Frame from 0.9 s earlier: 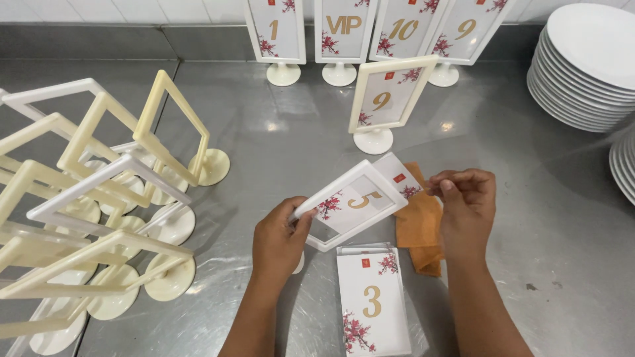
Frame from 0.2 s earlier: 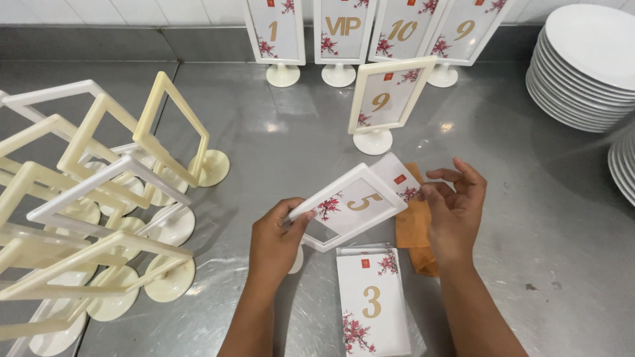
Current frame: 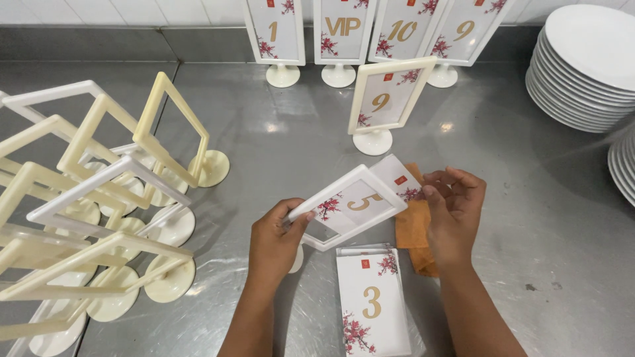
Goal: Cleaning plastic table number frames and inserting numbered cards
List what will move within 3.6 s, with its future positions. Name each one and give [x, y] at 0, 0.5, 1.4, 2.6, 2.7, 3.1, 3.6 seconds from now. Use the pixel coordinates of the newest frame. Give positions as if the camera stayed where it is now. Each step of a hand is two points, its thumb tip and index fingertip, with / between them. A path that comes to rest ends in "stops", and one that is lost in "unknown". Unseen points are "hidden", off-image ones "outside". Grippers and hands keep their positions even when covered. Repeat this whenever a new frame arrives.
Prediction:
white plastic table number frame: [347, 208] [348, 208] [345, 204] [361, 179] [360, 178] [357, 170] [370, 128]
number 5 card with pink blossoms: [365, 200] [368, 201] [364, 196] [359, 181] [358, 180] [356, 172] [368, 131]
left hand: [309, 215]/[309, 207] [311, 215]/[310, 207] [310, 213]/[308, 205] [335, 195]/[334, 186] [333, 195]/[331, 186] [339, 217]/[310, 183] [354, 185]/[325, 148]
right hand: [428, 187]/[451, 169] [443, 185]/[455, 181] [422, 191]/[436, 171] [369, 196]/[373, 181] [368, 202]/[377, 177] [381, 215]/[390, 183] [388, 173]/[402, 142]

